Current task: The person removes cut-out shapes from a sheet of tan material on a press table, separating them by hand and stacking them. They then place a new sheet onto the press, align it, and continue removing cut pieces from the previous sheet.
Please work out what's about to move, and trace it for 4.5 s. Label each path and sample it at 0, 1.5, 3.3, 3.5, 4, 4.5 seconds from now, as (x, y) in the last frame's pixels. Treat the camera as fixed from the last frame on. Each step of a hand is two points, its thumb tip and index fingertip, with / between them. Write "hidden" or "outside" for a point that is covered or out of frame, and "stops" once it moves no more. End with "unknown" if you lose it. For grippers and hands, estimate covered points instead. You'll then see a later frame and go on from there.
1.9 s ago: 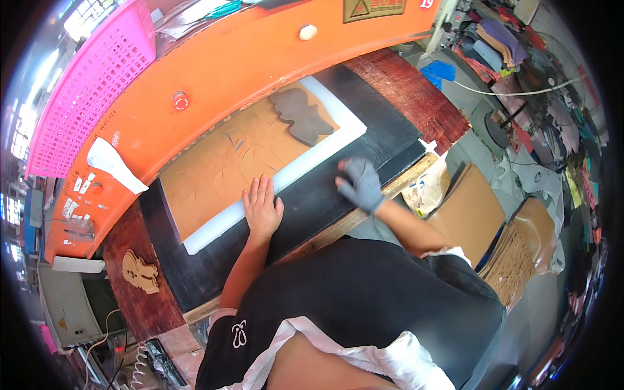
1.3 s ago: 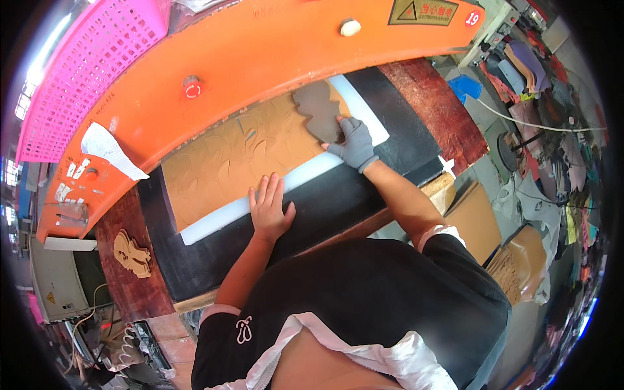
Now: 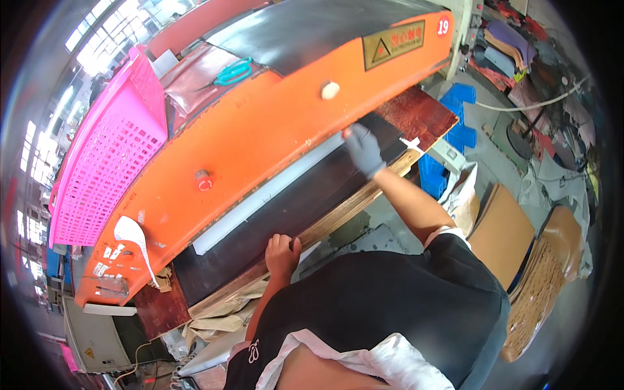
tan material sheet: hidden (264, 231) (264, 231) (304, 265) (303, 283) (294, 280)
grey cutting die: hidden (321, 182) (464, 216) (459, 219) stops
sliding press table with black mat: (293, 212) (312, 262) (355, 336) stops
left hand: (297, 241)/(290, 245) (335, 292)/(325, 294) (279, 336)/(259, 330) (258, 344)/(248, 342) (278, 358)/(276, 348) (264, 342)/(274, 337)
right hand: (343, 133)/(343, 136) (370, 245)/(378, 245) (428, 217)/(433, 200) (388, 251)/(389, 231) (353, 298)/(350, 280) (275, 351)/(274, 339)

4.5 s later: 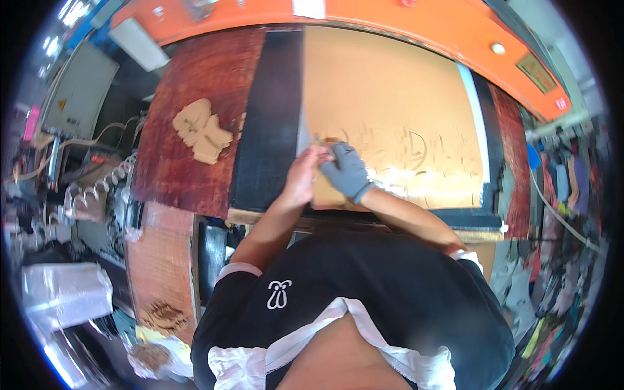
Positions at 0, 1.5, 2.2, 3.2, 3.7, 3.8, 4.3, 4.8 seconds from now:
tan material sheet: (388, 117) (392, 126) (394, 123) (392, 124) (396, 125) (394, 121) (404, 128) (404, 125)
bunch of tan cut-out pieces: (325, 148) (446, 128) (365, 158) (367, 155) (388, 168) (415, 173) (483, 180) (399, 164)
left hand: (313, 147)/(326, 149) (345, 175)/(341, 161) (354, 159)/(361, 158) (349, 168)/(353, 162) (352, 148)/(347, 125) (349, 148)/(345, 124) (380, 178)/(382, 161) (391, 162)/(390, 166)
right hand: (320, 161)/(326, 150) (447, 137)/(439, 139) (359, 176)/(369, 163) (369, 163)/(372, 163) (399, 153)/(390, 155) (433, 156)/(424, 156) (476, 177)/(479, 174) (402, 169)/(411, 164)

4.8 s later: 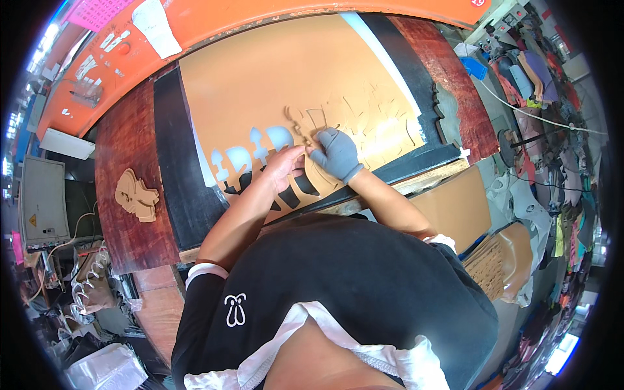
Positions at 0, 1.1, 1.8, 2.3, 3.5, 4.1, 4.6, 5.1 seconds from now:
tan material sheet: (291, 105) (290, 102) (291, 97) (303, 99) (304, 99) (303, 92) (308, 96) (311, 93)
bunch of tan cut-out pieces: (307, 144) (308, 136) (421, 109) (350, 125) (348, 127) (365, 125) (505, 130) (378, 111)
left hand: (300, 146)/(304, 149) (294, 145)/(299, 144) (288, 144)/(276, 122) (323, 147)/(324, 147) (338, 135)/(349, 137) (328, 130)/(312, 107) (321, 130)/(313, 107) (356, 118)/(354, 123)
right hand: (309, 149)/(317, 139) (310, 138)/(312, 139) (444, 104)/(434, 98) (351, 123)/(354, 122) (346, 138)/(355, 134) (368, 121)/(365, 121) (517, 130)/(506, 118) (378, 116)/(382, 114)

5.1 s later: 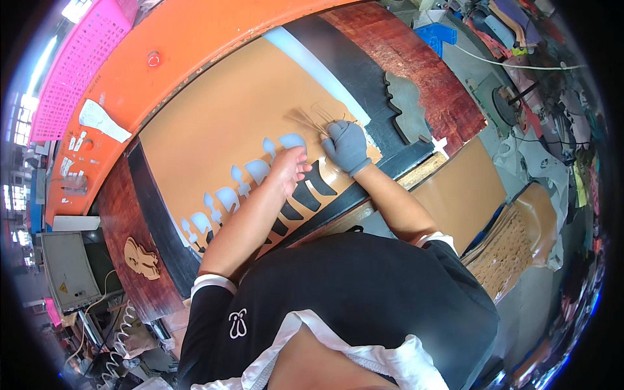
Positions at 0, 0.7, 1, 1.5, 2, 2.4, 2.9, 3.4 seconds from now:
bunch of tan cut-out pieces: (322, 132) (319, 137) (317, 136) (324, 130) (455, 99) (426, 113) (306, 177) (253, 220)
left hand: (301, 147)/(303, 150) (310, 136)/(307, 131) (306, 144)/(308, 134) (291, 137)/(279, 118) (288, 142)/(279, 124) (357, 143)/(353, 123) (282, 160)/(307, 153) (266, 227)/(267, 204)
right hand: (322, 138)/(328, 133) (317, 143)/(326, 133) (315, 142)/(326, 134) (320, 137)/(327, 132) (470, 96)/(457, 85) (435, 104)/(422, 101) (331, 175)/(330, 155) (258, 199)/(262, 169)

